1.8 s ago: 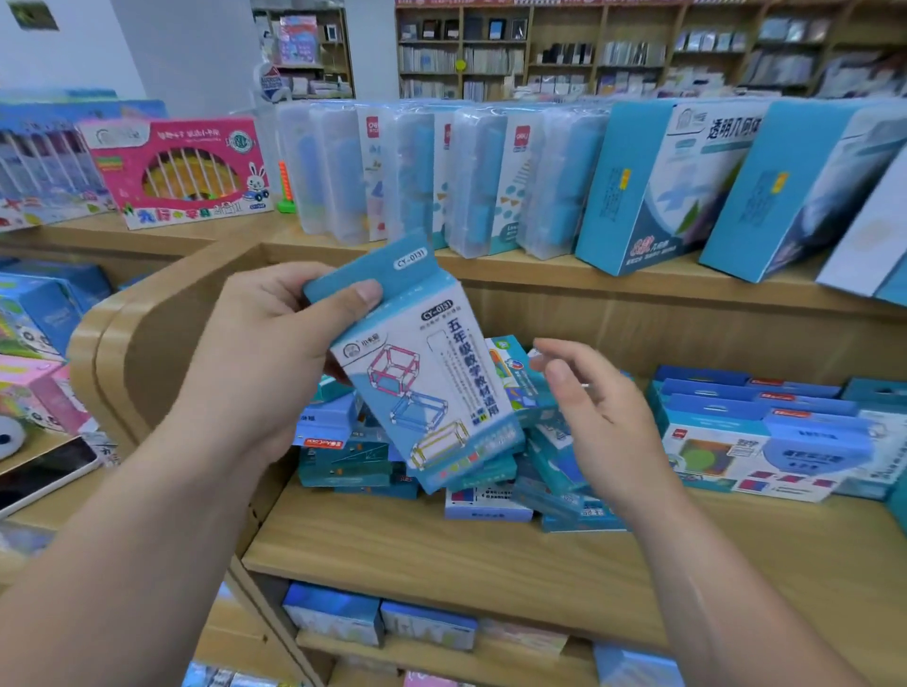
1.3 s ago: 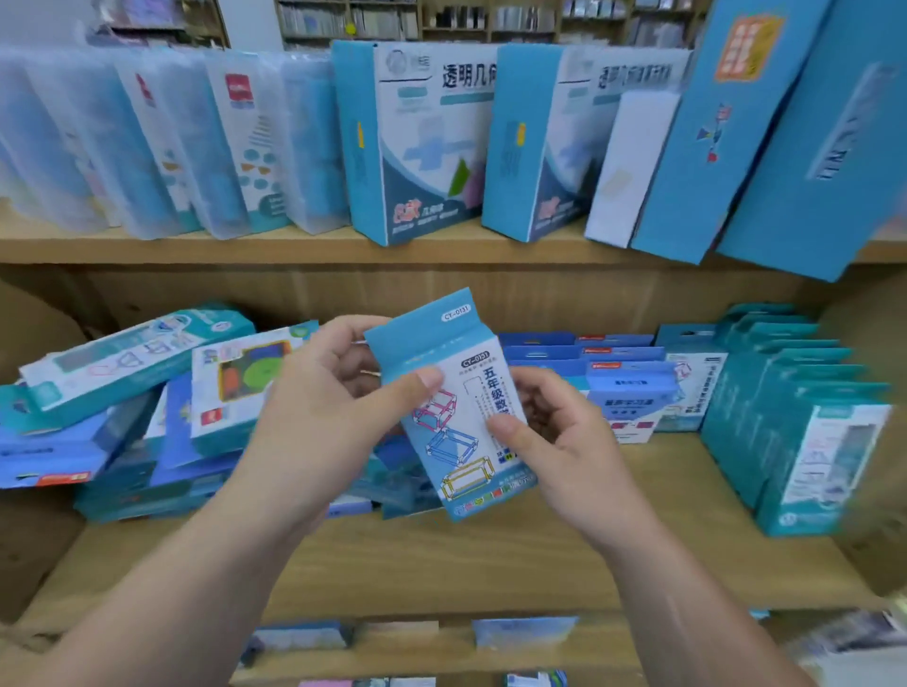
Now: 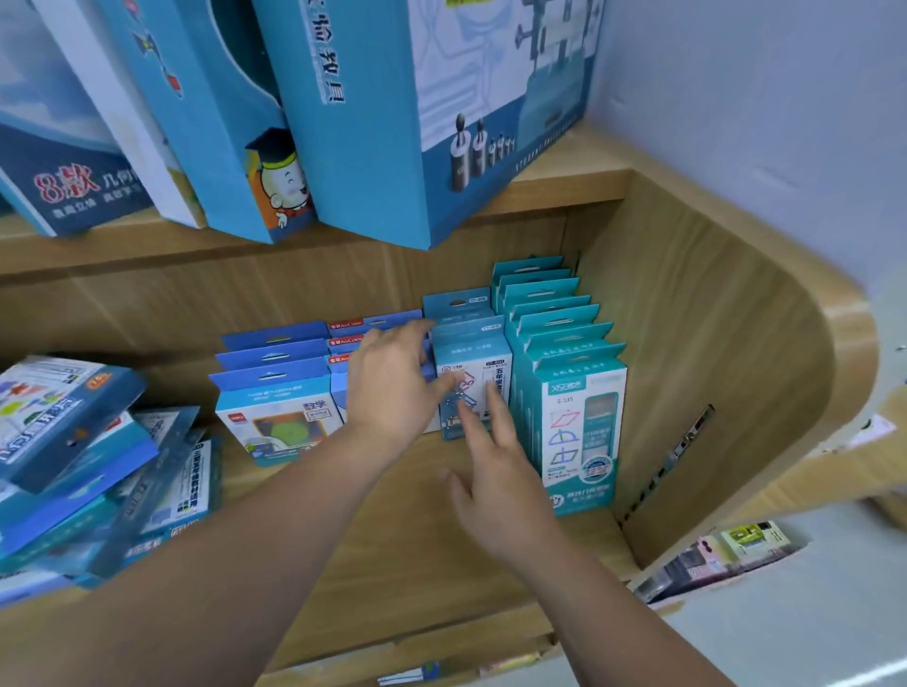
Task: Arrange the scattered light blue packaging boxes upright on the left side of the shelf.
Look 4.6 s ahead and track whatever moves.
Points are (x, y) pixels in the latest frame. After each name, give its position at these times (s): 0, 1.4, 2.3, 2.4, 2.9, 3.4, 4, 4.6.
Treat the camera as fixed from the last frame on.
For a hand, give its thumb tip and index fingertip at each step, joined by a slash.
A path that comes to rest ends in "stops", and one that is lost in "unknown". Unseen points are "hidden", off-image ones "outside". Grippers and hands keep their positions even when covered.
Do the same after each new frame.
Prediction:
tall teal geometry box: outside outside outside outside outside outside (96, 464) (259, 454)
left hand: (461, 378)/(433, 337) (119, 444)/(90, 408) outside outside outside outside outside outside
right hand: (442, 467)/(460, 393) (207, 413)/(205, 373) outside outside outside outside (106, 472)/(161, 456) (279, 459)/(306, 453)

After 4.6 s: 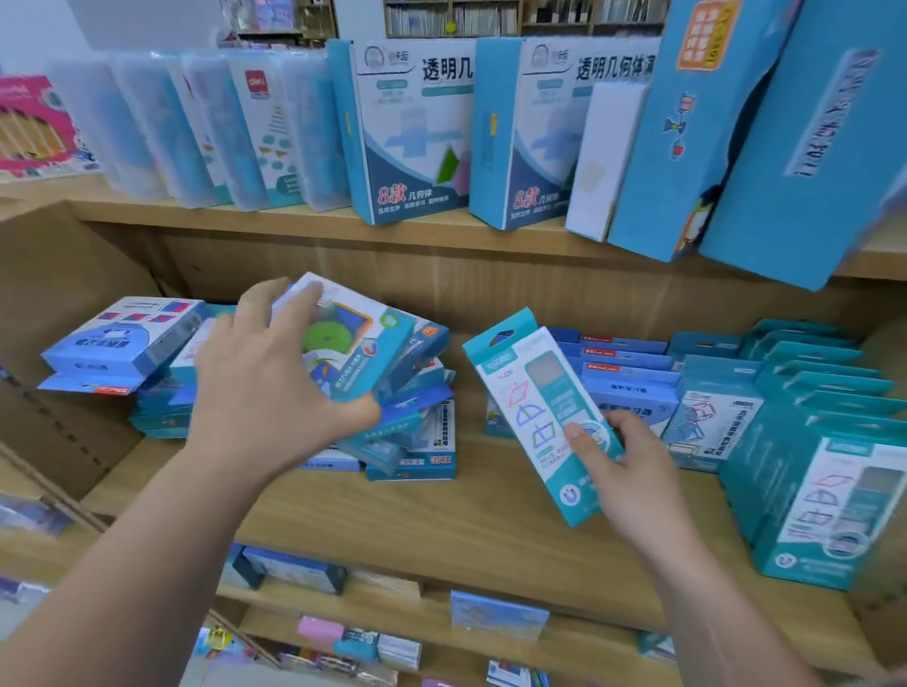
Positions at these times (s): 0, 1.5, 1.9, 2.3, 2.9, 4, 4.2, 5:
tall teal geometry box: (546, 418) (786, 506) (848, 516) (898, 531) (902, 524) (819, 491) stops
Deli box with green disc picture: (347, 340) (500, 515) (500, 515) (500, 515) (500, 515) (521, 518) (526, 508) (527, 425)
left hand: (370, 399)/(321, 290) (726, 499)/(737, 487) (777, 498)/(777, 476) (808, 522)/(793, 480) (805, 512)/(778, 468) (509, 516)/(499, 513) (511, 509)/(505, 491) (501, 432)/(493, 391)
right hand: (570, 425)/(584, 429) (798, 546)/(825, 546) (806, 582)/(868, 534) (835, 604)/(861, 534) (841, 591)/(862, 524) (556, 506)/(550, 501) (560, 505)/(556, 486) (566, 436)/(568, 416)

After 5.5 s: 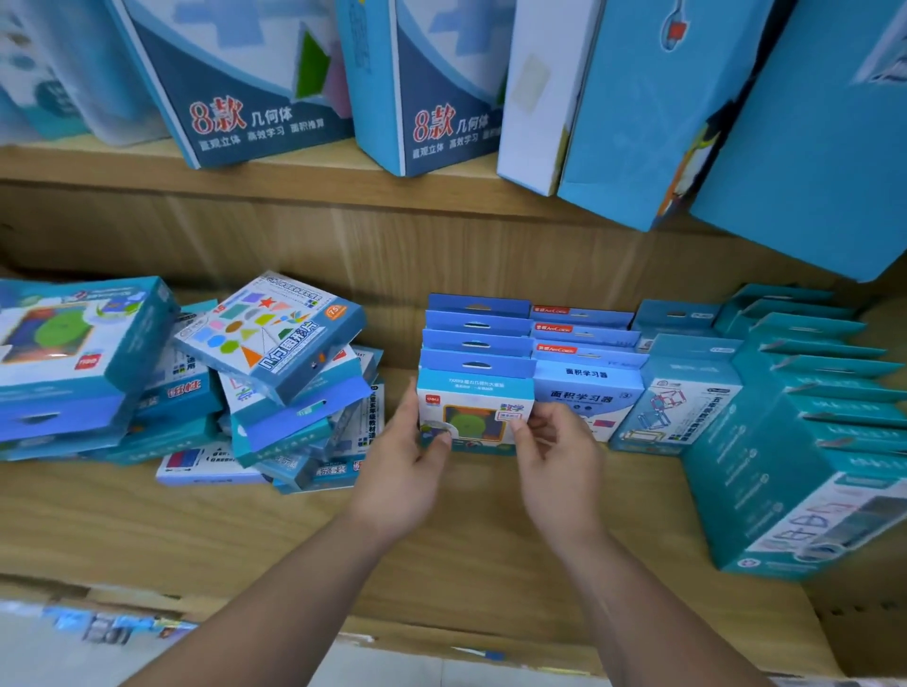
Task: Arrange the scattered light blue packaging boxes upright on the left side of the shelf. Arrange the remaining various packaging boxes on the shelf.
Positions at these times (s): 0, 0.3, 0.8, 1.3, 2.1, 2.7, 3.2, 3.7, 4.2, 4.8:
Deli box with green disc picture: (475, 408) (469, 386) stops
Deli box with green disc picture: (71, 347) (71, 347) (71, 347) (46, 343) (91, 412) (310, 576) (477, 487) (470, 437) stops
left hand: (445, 436)/(437, 376) (430, 440)/(390, 384) (40, 393)/(8, 362) outside outside (301, 526)/(307, 505) (430, 484)/(438, 458) (425, 433)/(412, 388) (427, 431)/(432, 391) (431, 428)/(435, 395)
right hand: (517, 420)/(521, 413) (495, 415)/(519, 389) (205, 382)/(202, 360) (64, 366)/(106, 333) (141, 359)/(170, 327) (297, 516)/(338, 444) (503, 488)/(521, 457) (495, 442)/(525, 409) (495, 442)/(509, 398) (497, 444)/(510, 400)

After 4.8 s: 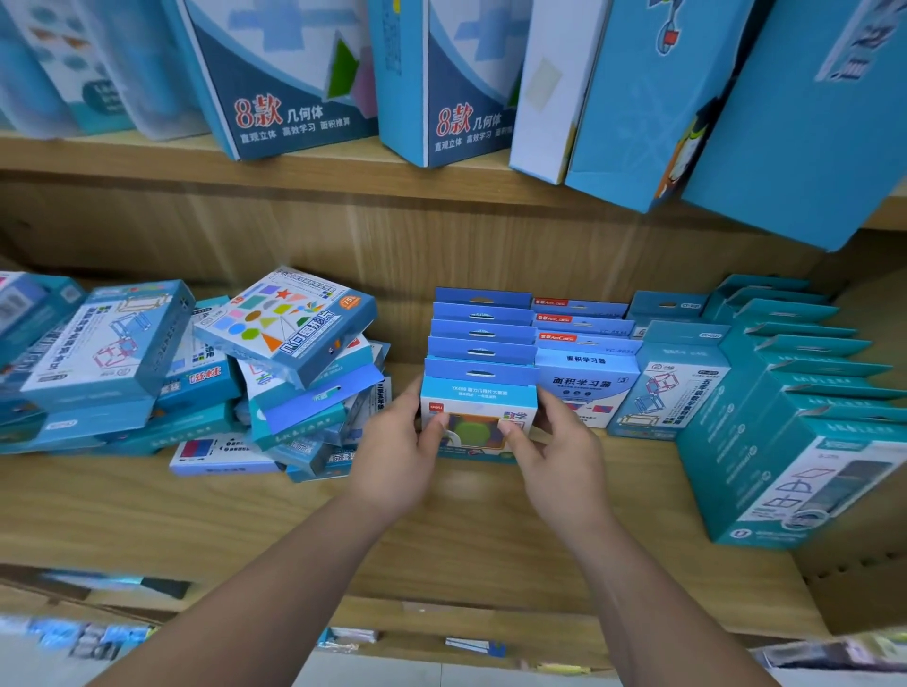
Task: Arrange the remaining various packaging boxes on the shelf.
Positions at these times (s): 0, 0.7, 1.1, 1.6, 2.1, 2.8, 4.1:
light blue box with cube drawings: (113, 347) (113, 347) (111, 335) (43, 380) (108, 497) (432, 421) (679, 409)
left hand: (441, 412)/(444, 382) (104, 368)/(49, 335) (142, 381)/(75, 340) outside outside/(47, 449) (374, 410)/(346, 349) (658, 393)/(651, 378)
right hand: (504, 426)/(516, 385) (194, 371)/(226, 343) (257, 363)/(241, 326) (86, 427)/(112, 291) (63, 514)/(102, 434) (459, 449)/(479, 408) (664, 477)/(692, 407)

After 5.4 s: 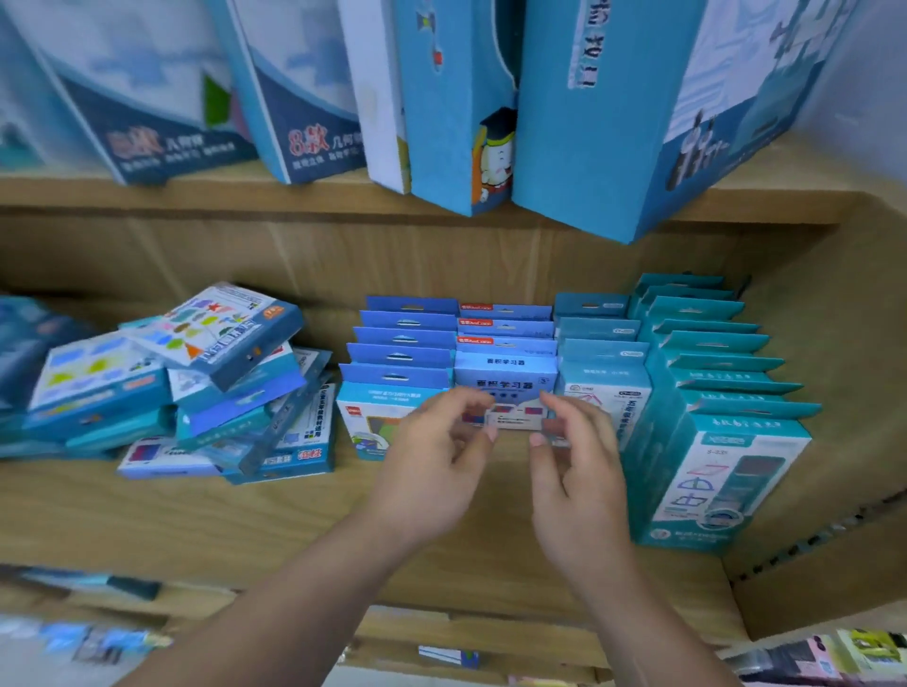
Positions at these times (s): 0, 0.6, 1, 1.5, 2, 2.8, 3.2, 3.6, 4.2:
blue box with colorful shapes: (215, 333) (215, 333) (194, 330) (162, 348) (232, 530) (147, 557) stops
Deli box with blue counting sticks: hidden hidden (210, 407) (210, 407) (227, 358) (233, 398) (310, 480) (336, 533) (326, 537)
tall teal geometry box: hidden hidden hidden (201, 341) (201, 341) (201, 341) (201, 341) (201, 341) (223, 370)
left hand: (491, 425)/(495, 403) (26, 365)/(14, 348) (12, 392)/(14, 345) (105, 423)/(122, 366) (211, 402)/(202, 312) (176, 462)/(214, 325) (223, 562)/(281, 393) (267, 500)/(274, 455) (136, 402)/(115, 360)
right hand: (538, 435)/(537, 394) (163, 380)/(208, 329) (168, 375)/(227, 293) (162, 419)/(240, 308) (278, 619)/(321, 496) (263, 422)/(316, 400) (320, 443)/(319, 426) (352, 491)/(349, 492) (168, 402)/(230, 362)

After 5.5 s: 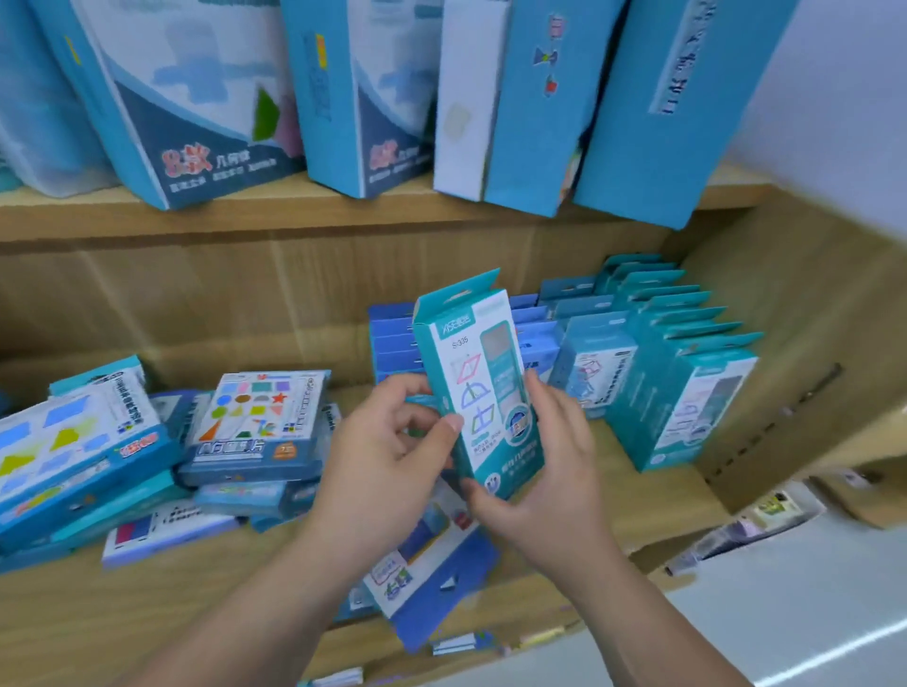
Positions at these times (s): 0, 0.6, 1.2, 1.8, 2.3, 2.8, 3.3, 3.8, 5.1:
tall teal geometry box: (482, 390) (671, 434) (657, 421) (676, 429) (676, 429) hidden hidden hidden hidden
teal box with blue and yellow shapes: (78, 453) (78, 453) (78, 453) (78, 453) (78, 453) (103, 427) (65, 490) (6, 608) (231, 634)
tall teal geometry box: hidden hidden hidden hidden (100, 381) (100, 381) (100, 381) (117, 432) (324, 392)
left hand: (458, 415)/(455, 394) (689, 441)/(687, 416) (676, 428)/(662, 407) (609, 429)/(607, 406) (230, 464)/(181, 438) (175, 440)/(87, 427) (51, 577)/(5, 468) outside outside/(214, 614)
right hand: (465, 480)/(523, 374) (672, 504)/(742, 434) (682, 498)/(712, 427) (665, 446)/(653, 408) (379, 459)/(375, 425) (215, 480)/(228, 451) (185, 443)/(195, 423) (52, 451)/(103, 407) (284, 438)/(315, 347)

